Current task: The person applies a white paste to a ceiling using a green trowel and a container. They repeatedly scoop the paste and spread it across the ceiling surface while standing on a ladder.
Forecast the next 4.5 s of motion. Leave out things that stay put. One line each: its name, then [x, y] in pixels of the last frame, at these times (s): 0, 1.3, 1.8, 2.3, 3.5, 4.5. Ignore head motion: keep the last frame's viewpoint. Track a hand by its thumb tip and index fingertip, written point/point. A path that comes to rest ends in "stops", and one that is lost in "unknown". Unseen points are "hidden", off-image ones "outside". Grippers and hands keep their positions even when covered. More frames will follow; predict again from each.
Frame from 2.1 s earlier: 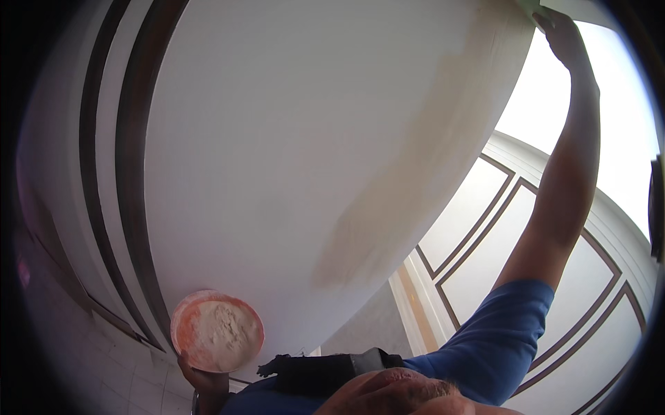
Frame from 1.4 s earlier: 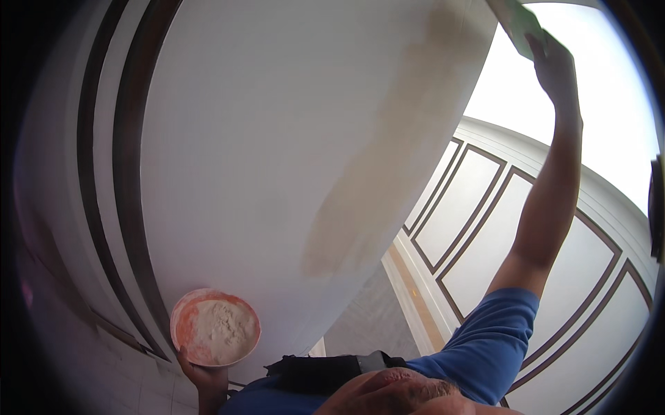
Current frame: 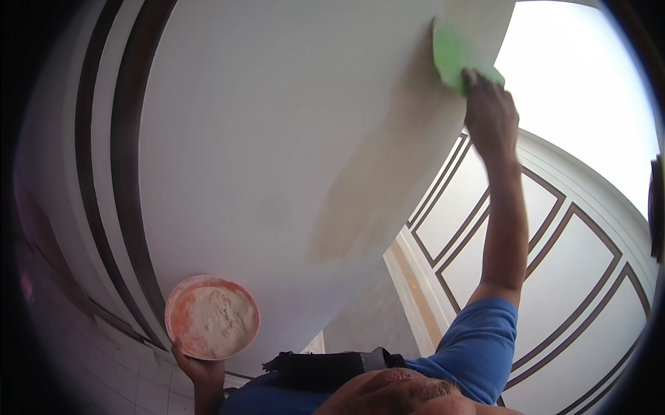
green plastic trowel: [460, 60] [513, 7] [438, 130] [432, 86] [396, 122] [408, 195]
right hand: [477, 92]/[468, 71] outside/[517, 3] [464, 147]/[450, 137] [459, 106]/[439, 85] [427, 147]/[399, 125] [422, 217]/[399, 200]

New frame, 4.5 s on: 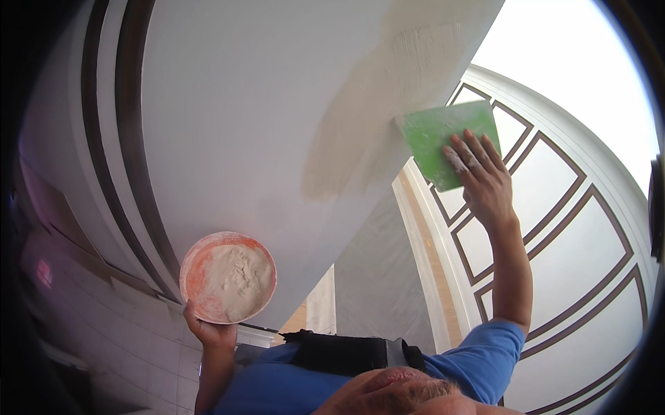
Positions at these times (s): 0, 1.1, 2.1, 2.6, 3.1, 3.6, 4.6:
orange bowl of white paste: [228, 278] hidden [230, 276] [229, 276] [222, 273] stops
green plastic trowel: [449, 141] [373, 182] [348, 174] [367, 149] [400, 186] [366, 159] [360, 224]
right hand: [462, 166]/[441, 145] [381, 203]/[364, 175] [350, 200]/[341, 171] [381, 181]/[359, 152] [418, 210]/[397, 183] [374, 182]/[363, 152] [352, 248]/[346, 223]

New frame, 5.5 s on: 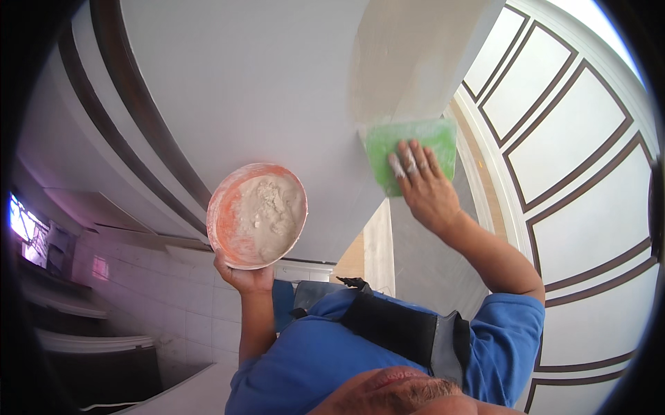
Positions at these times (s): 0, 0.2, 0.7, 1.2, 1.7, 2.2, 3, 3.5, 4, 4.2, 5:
green plastic trowel: [408, 155] [426, 157] [441, 117] [459, 63] outside [428, 131] [415, 160] [443, 17] [438, 120] outside [443, 100]
right hand: [407, 184]/[394, 155] [434, 182]/[415, 151] outside [487, 97]/[452, 57] [463, 24]/outside [443, 163]/[417, 126] [413, 183]/[400, 156] [472, 42]/[433, 10] [456, 148]/[428, 112] unknown

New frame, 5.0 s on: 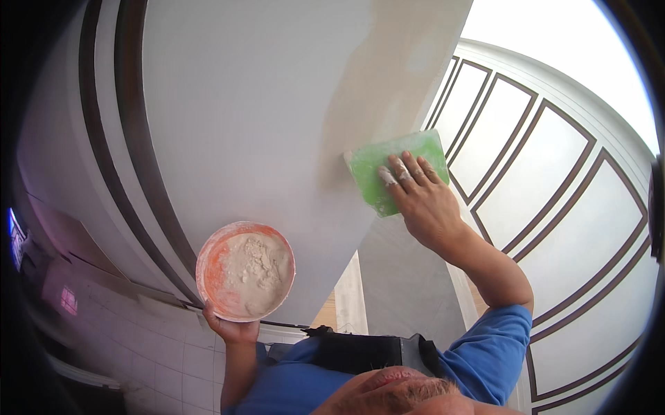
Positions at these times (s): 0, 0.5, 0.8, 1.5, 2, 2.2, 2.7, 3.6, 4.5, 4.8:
green plastic trowel: [397, 170] [383, 169] [375, 168] [339, 223] [302, 239] [286, 250] [268, 267] [276, 262] [272, 276] [273, 279]
left hand: [207, 302]/[219, 271] [202, 304]/[213, 273] [203, 298]/[215, 267] [219, 312]/[232, 283] [218, 303]/[228, 279] [217, 302]/[229, 279] stops
right hand: [405, 195]/[385, 167] [440, 22]/outside [380, 191]/[365, 163] [353, 230]/[351, 225] [321, 237]/[306, 228] [309, 242]/[284, 240] [291, 248]/[268, 261] [279, 252]/[257, 260] [276, 270]/[259, 275] [272, 275]/[255, 281]

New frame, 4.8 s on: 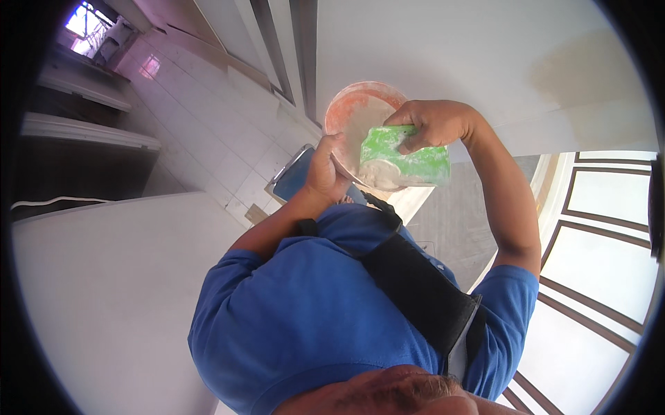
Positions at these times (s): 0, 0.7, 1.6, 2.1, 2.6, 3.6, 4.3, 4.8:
orange bowl of white paste: [372, 133] [360, 130] [363, 125] [363, 124] [352, 120] stops
green plastic trowel: [403, 158] [415, 136] [568, 132] [557, 180] [484, 201] [418, 185] [466, 141] [486, 165]
left hand: [337, 134]/[356, 122] [321, 133]/[346, 115] [315, 124]/[346, 107] [314, 122]/[341, 105] [307, 123]/[327, 105] [308, 120]/[325, 105] [306, 127]/[323, 109] [308, 126]/[327, 110]
right hand: [407, 154]/[385, 144] [434, 133]/[422, 109] [593, 179]/[602, 142] [576, 219]/[583, 193] [489, 220]/[496, 208] [429, 195]/[430, 187] [481, 151]/[478, 145] [502, 186]/[498, 175]

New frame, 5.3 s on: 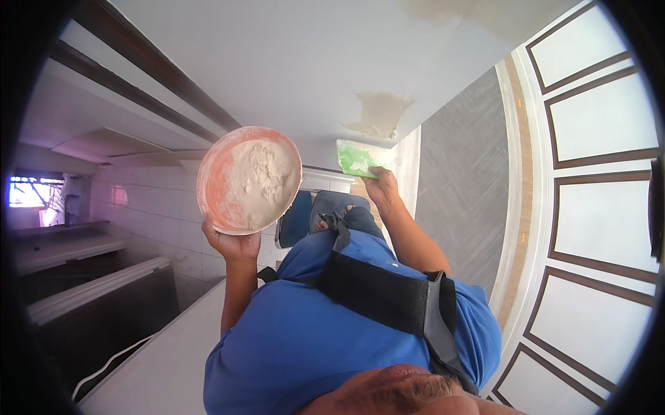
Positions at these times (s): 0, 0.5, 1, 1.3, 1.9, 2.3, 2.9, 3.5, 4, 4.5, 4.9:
green plastic trowel: [363, 159] [380, 140] [398, 106] [424, 122] [447, 152] [454, 112] [404, 37] [461, 31] [388, 114] [420, 111] [477, 42]
right hand: [371, 166]/[371, 158] [390, 146]/[391, 136] [424, 110]/[421, 99] [452, 144]/[462, 112] [461, 165]/[468, 148] [460, 133]/[469, 116] [366, 51]/[390, 15] [441, 63]/[451, 15] [372, 132]/[358, 109] [403, 139]/[419, 106] [444, 71]/[486, 36]

